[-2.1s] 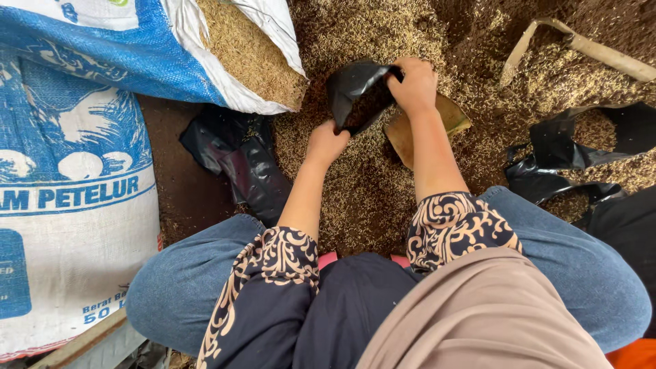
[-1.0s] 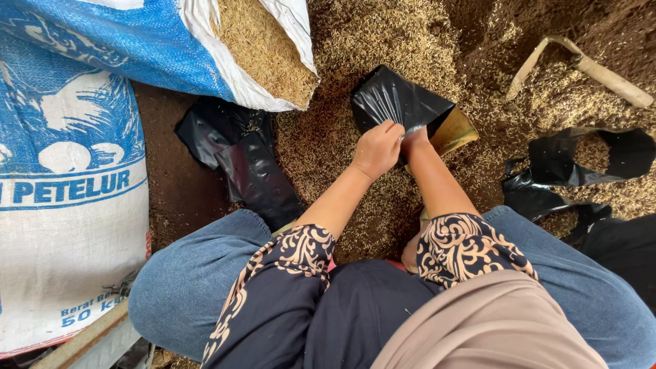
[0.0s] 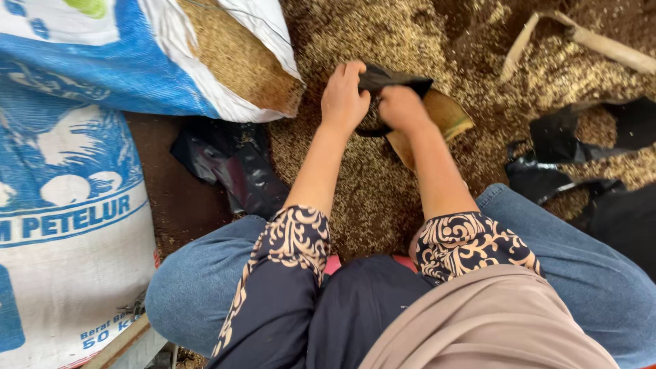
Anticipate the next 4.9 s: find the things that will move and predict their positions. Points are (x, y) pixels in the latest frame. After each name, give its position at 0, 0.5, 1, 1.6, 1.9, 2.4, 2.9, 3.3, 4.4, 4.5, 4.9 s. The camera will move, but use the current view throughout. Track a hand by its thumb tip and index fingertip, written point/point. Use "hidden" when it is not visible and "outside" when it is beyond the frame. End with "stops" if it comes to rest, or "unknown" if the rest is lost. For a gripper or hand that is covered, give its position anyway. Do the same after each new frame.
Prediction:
black plastic planting bag: (387, 97) (385, 100) (368, 100) (370, 103) (365, 101) (370, 109) (375, 106) (385, 104) stops
yellow plastic scoop: (439, 121) (439, 121) (439, 121) (439, 121) (439, 121) (439, 121) (439, 121) (439, 121) outside outside (466, 10)
left hand: (364, 91)/(361, 75) (369, 73)/(362, 71) (371, 135)/(360, 138) (345, 93)/(337, 93) (343, 104)/(333, 104) (342, 85)/(339, 84) (336, 67)/(332, 75) (329, 34)/(338, 26) outside outside outside
right hand: (384, 100)/(378, 95) (399, 109)/(403, 120) (377, 63)/(375, 65) (405, 85)/(406, 83) (392, 74)/(397, 76) (357, 115)/(353, 111) (423, 82)/(414, 74) (466, 114)/(511, 113) (450, 42)/outside (444, 47)/(481, 8) (449, 54)/(474, 29)

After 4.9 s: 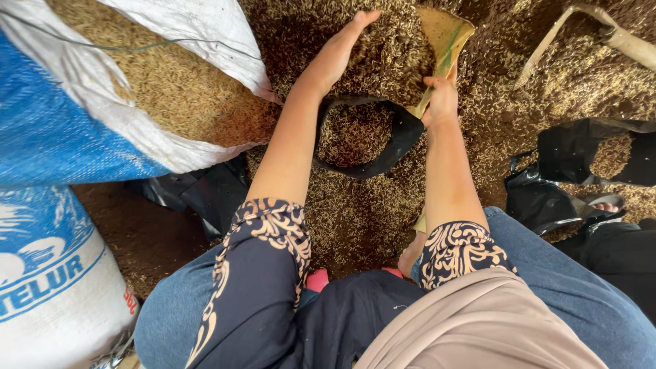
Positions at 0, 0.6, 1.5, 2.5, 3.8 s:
black plastic planting bag: (365, 136) (344, 132) (352, 139) (348, 129) (323, 143)
yellow plastic scoop: (436, 53) (432, 139) (369, 260) (411, 189) (416, 220)
left hand: (358, 24)/(375, 8) (317, 133)/(284, 121) (330, 175)/(316, 165) (318, 156)/(313, 157) (290, 151)/(287, 162)
right hand: (426, 84)/(452, 55) (438, 96)/(468, 52) (399, 145)/(432, 133) (427, 144)/(456, 140) (364, 130)/(367, 137)

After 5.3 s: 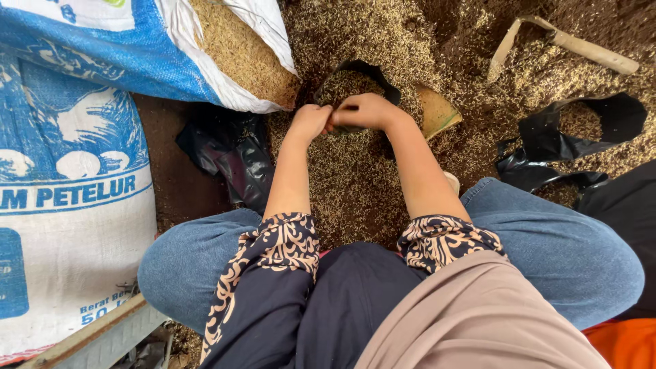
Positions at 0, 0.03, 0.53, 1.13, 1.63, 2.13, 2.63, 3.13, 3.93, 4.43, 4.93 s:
black plastic planting bag: (357, 94) (358, 95) (377, 89) (640, 94) (573, 73) stops
black plastic planting bag: hidden hidden hidden hidden hidden (268, 191) (281, 196) (306, 185) (316, 175) (308, 154) (358, 129)
black plastic planting bag: hidden hidden hidden hidden hidden hidden (278, 207) (302, 199) (312, 191) (302, 178) (247, 187)
left hand: (329, 108)/(330, 121) (326, 106)/(327, 120) (335, 56)/(345, 65) (353, 82)/(359, 86) (299, 141)/(293, 136) (249, 198)/(219, 192) (260, 188)/(257, 185) (301, 167)/(301, 161) (307, 162)/(308, 157) (277, 156)/(276, 154) (215, 189)/(215, 188)
right hand: (340, 120)/(347, 119) (342, 127)/(345, 119) (405, 63)/(404, 62) (644, 66)/outside (427, 71)/(427, 60) (304, 181)/(297, 180) (295, 189)/(295, 184) (306, 161)/(304, 159) (315, 157)/(311, 155) (324, 139)/(323, 137) (392, 120)/(390, 123)

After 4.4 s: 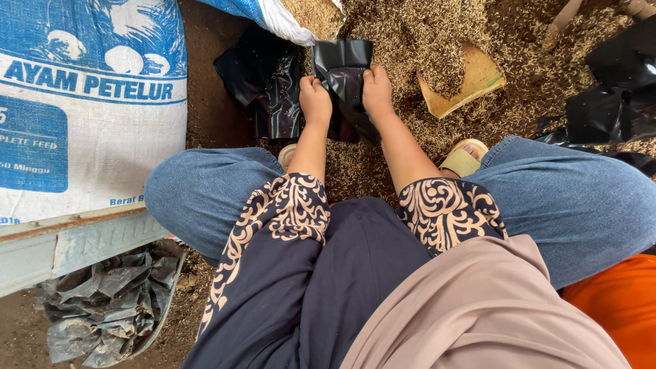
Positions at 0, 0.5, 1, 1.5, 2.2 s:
black plastic planting bag: (346, 84) (401, 72) (364, 50) (373, 76) (378, 71)
black plastic planting bag: (338, 100) (281, 103) stops
left hand: (316, 78)/(315, 77) (248, 100)/(247, 100) (356, 59)/(336, 46) (347, 70)/(347, 64) (362, 50)/(349, 28)
right hand: (367, 70)/(366, 70) (438, 66)/(435, 70) (387, 57)/(386, 54) (387, 61)/(392, 48) (410, 37)/(413, 38)

